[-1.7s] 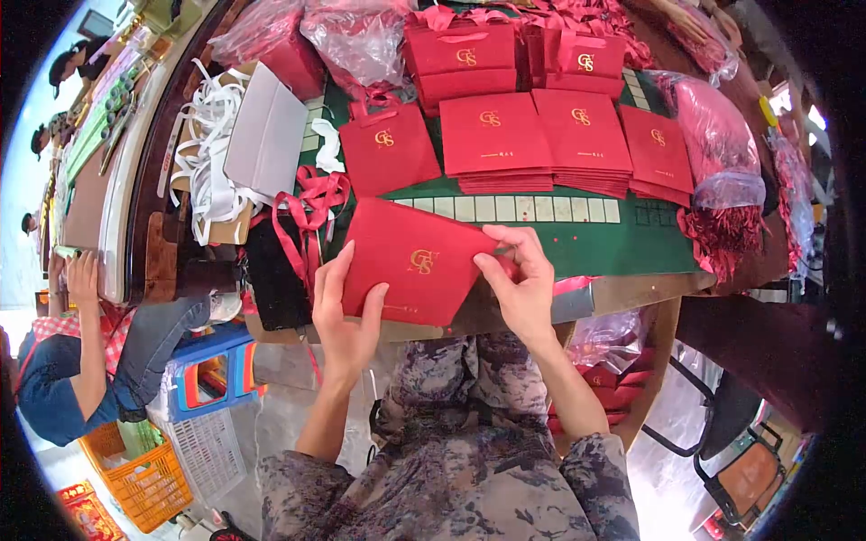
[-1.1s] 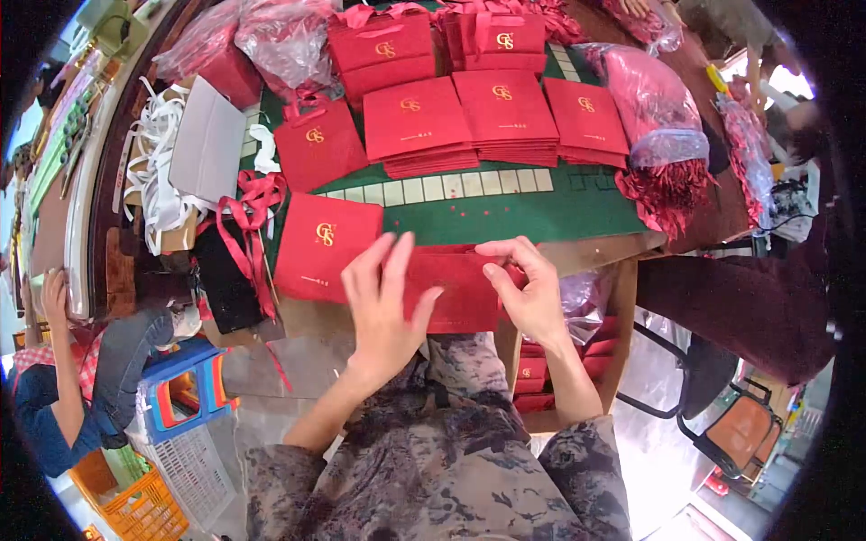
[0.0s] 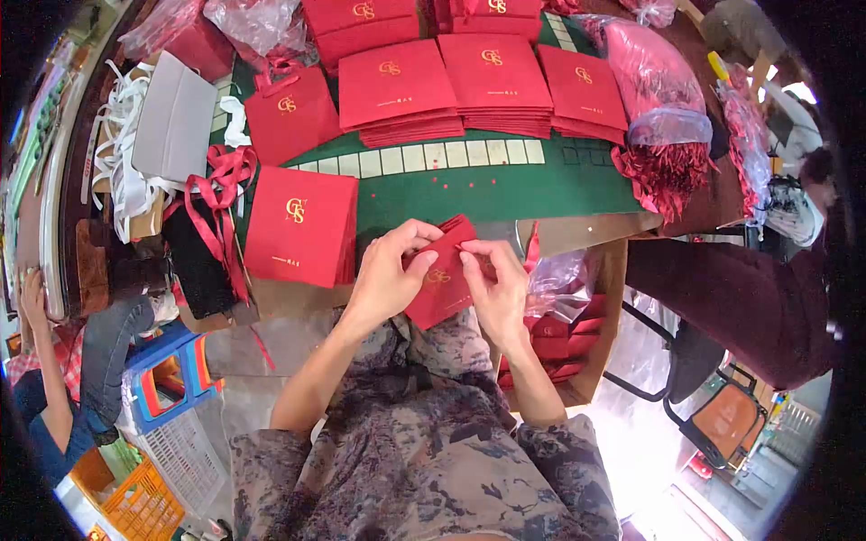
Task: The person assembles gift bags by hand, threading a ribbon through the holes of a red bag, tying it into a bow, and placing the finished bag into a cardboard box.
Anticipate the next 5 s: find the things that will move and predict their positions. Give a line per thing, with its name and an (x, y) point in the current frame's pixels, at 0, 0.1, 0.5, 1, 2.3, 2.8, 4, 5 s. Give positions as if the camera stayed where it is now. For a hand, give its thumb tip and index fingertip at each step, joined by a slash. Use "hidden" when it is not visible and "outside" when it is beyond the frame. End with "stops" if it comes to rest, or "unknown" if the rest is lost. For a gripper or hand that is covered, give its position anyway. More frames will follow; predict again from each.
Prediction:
red gift bag with gold logo: (440, 277) (439, 278) (443, 278) (452, 277) (440, 292) (436, 288) (439, 248) (439, 248)
red satin ribbon: (532, 254) (531, 254) (531, 253) (534, 257) (464, 306) (460, 280) (474, 240) (454, 250)
left hand: (432, 254)/(434, 236) (433, 257)/(436, 240) (436, 261)/(439, 246) (440, 266)/(451, 248) (449, 289)/(455, 287) (445, 279)/(443, 270) (423, 233)/(425, 215) (449, 318)/(449, 306)
right hand: (467, 256)/(468, 245) (465, 260)/(468, 250) (463, 262)/(466, 252) (461, 264)/(469, 257) (474, 281)/(466, 275) (461, 213)/(459, 211) (494, 298)/(497, 293) (494, 312)/(498, 304)

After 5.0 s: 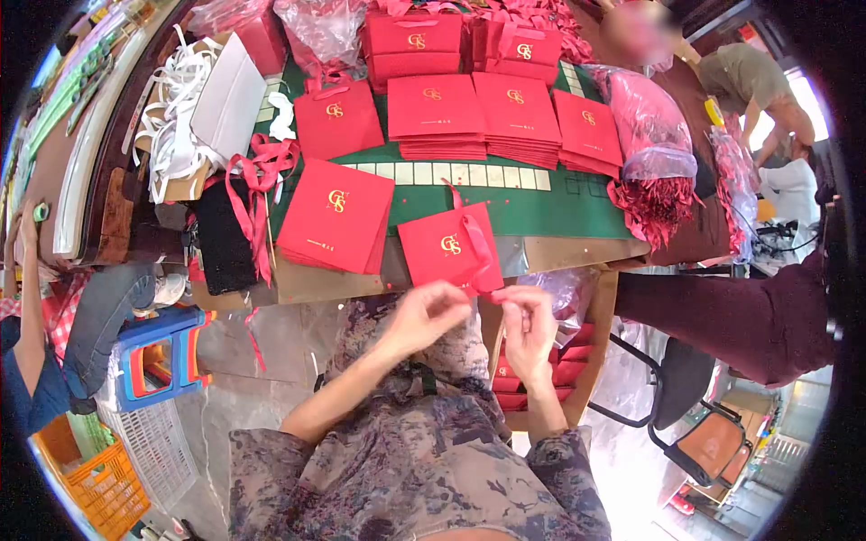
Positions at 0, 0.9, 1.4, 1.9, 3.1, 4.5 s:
red gift bag with gold logo: (451, 253) (457, 269) (460, 286) (462, 288) (466, 283) (454, 287)
red satin ribbon: (478, 246) (482, 240) (485, 244) (494, 248) (480, 242) (469, 292)
left hand: (466, 308)/(465, 301) (428, 265)/(434, 239) (432, 262)/(441, 254) (438, 264)/(448, 255) (452, 269)/(459, 258) (453, 272)/(464, 264)
right hand: (507, 302)/(512, 293) (470, 267)/(473, 257) (469, 269)/(471, 263) (459, 278)/(462, 270) (456, 272)/(462, 273) (466, 262)/(459, 261)

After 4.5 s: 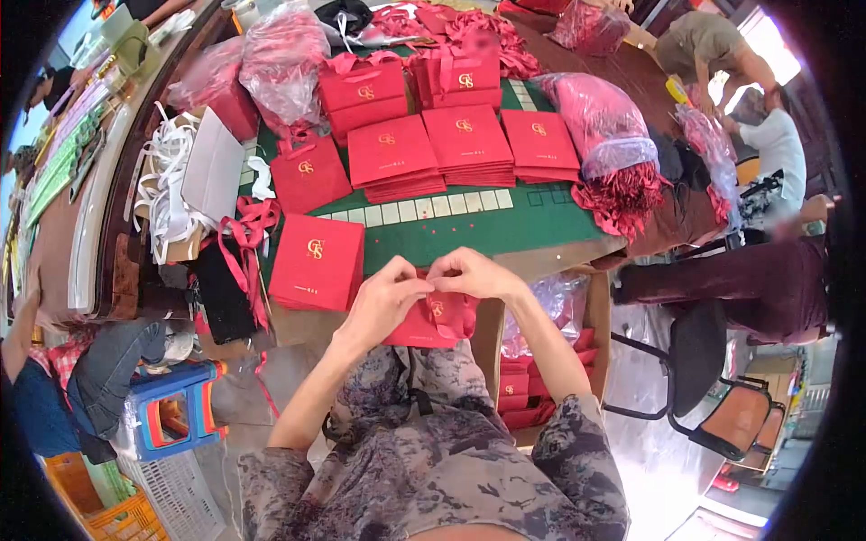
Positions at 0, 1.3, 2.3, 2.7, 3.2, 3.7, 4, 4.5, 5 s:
red gift bag with gold logo: (430, 312) (429, 328) (435, 308) (437, 322) (434, 317) (415, 296) (420, 255) (421, 286) (422, 280)
red satin ribbon: (441, 314) (428, 321) (434, 293) (444, 253) (444, 254) (441, 240) (433, 201) (419, 227) (412, 222)
left hand: (423, 297)/(430, 289) (426, 268)/(427, 271) (427, 328)/(398, 278) (420, 338)/(405, 292) (420, 334)/(406, 299) (397, 315)/(386, 282) (396, 287)/(393, 279) (442, 328)/(461, 302) (466, 321)/(468, 279)
right hand: (434, 287)/(430, 287) (439, 265)/(434, 258) (455, 235)/(449, 238) (444, 219)/(443, 221) (457, 218)/(457, 221) (518, 220)/(518, 212) (589, 204)/(600, 197) (574, 200)/(577, 189) (547, 218)/(545, 207)

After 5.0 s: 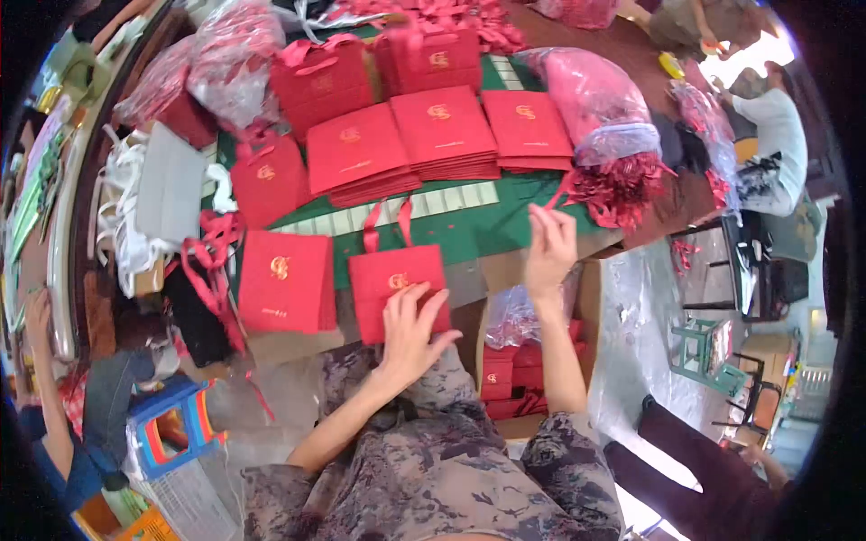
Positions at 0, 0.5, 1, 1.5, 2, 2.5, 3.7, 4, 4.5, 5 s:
red gift bag with gold logo: (398, 293) (399, 290) (399, 292) (402, 300) (404, 301) (405, 307) (411, 308) (417, 308) (408, 310) (406, 312)
red satin ribbon: (384, 227) (387, 225) (387, 225) (383, 240) (382, 242) (381, 246) (389, 245) (389, 244) (388, 251) (389, 253)
red satin ribbon: (558, 196) (488, 236) (491, 260) (488, 257) (487, 259) (485, 260) (466, 286) (476, 285) (429, 286) (436, 281)
left hand: (449, 334)/(447, 292) (427, 292)/(439, 284) (406, 275)/(398, 247) (402, 285)/(399, 272) (399, 289)/(402, 278) (399, 292)/(401, 281) (407, 290)/(404, 276) (406, 290)/(399, 263) (381, 308)/(376, 279) (378, 303)/(377, 289)
right hand: (536, 218)/(534, 206) (442, 289)/(452, 281) (431, 270)/(430, 257) (423, 277)/(427, 270) (421, 280)/(424, 277) (422, 287)/(424, 279) (485, 209)/(487, 203) (503, 220)/(512, 221) (405, 297)/(404, 291) (398, 305)/(406, 306)

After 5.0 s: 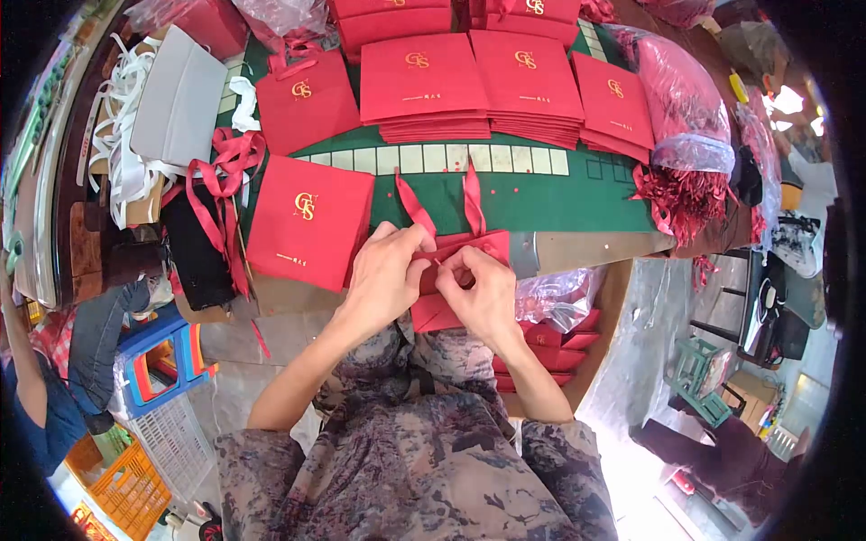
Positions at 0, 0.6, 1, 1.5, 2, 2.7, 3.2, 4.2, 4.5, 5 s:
red gift bag with gold logo: (453, 283) (459, 276) (462, 281) (461, 278) (454, 284) (458, 280) (468, 286) (469, 298) (469, 298) (474, 277)
red satin ribbon: (447, 210) (450, 204) (445, 203) (452, 204) (447, 206) (459, 210) (475, 215) (468, 207) stops
red satin ribbon: (487, 249) (493, 243) (496, 249) (493, 249) (467, 269) (465, 290) (482, 307) (480, 294) (481, 296) (490, 263)
left hand: (420, 265)/(424, 250) (421, 260)/(428, 247) (419, 257)/(424, 248) (427, 263)/(435, 254) (421, 262)/(430, 251) (442, 265)/(443, 254) (446, 270)/(454, 265) (462, 236)/(439, 229) (462, 224)/(451, 223) (465, 247)/(436, 212)
right hand: (444, 271)/(453, 274) (443, 266)/(454, 268) (445, 273)/(455, 274) (449, 272)/(457, 270) (445, 270)/(454, 271) (477, 254)/(480, 242) (467, 259)/(464, 257) (485, 206)/(499, 206) (481, 216)/(482, 211) (509, 197)/(497, 203)

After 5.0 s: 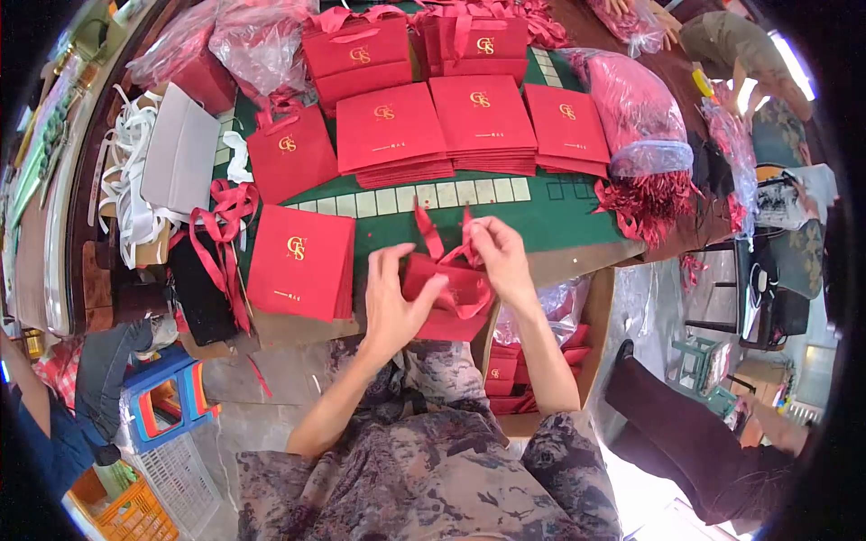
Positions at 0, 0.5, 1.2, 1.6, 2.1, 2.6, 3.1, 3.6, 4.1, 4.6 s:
red gift bag with gold logo: (448, 300) (448, 307) (448, 314) (317, 230) (288, 158) stops
red gift bag with gold logo: (299, 261) (299, 261) (299, 261) (299, 261) (299, 261) (299, 261) (303, 260) (304, 272) (413, 290) (437, 290)
red satin ribbon: (436, 238) (438, 238) (429, 242) (296, 139) (277, 105) stops
red satin ribbon: (463, 287) (464, 232) (461, 235) (324, 149) (287, 105) (286, 115) stops
red satin ribbon: hidden hidden hidden hidden hidden (614, 208) (597, 205) (486, 284) (475, 297) (493, 287)
left hand: (437, 274)/(408, 246) (441, 317)/(415, 275) (436, 325)/(413, 275) (276, 227)/(262, 181) (266, 161)/(260, 142) (247, 207)/(232, 182) (285, 255)/(254, 226) (282, 266)/(253, 242) (394, 289)/(372, 245) (449, 280)/(440, 245)
right hand: (472, 226)/(463, 233) (485, 186)/(480, 189) (473, 197)/(469, 193) (513, 208)/(500, 201) (535, 260)/(526, 251) (597, 214)/(602, 203) (577, 228)/(578, 223) (395, 257)/(399, 241) (465, 253)/(465, 251) (490, 252)/(495, 245)

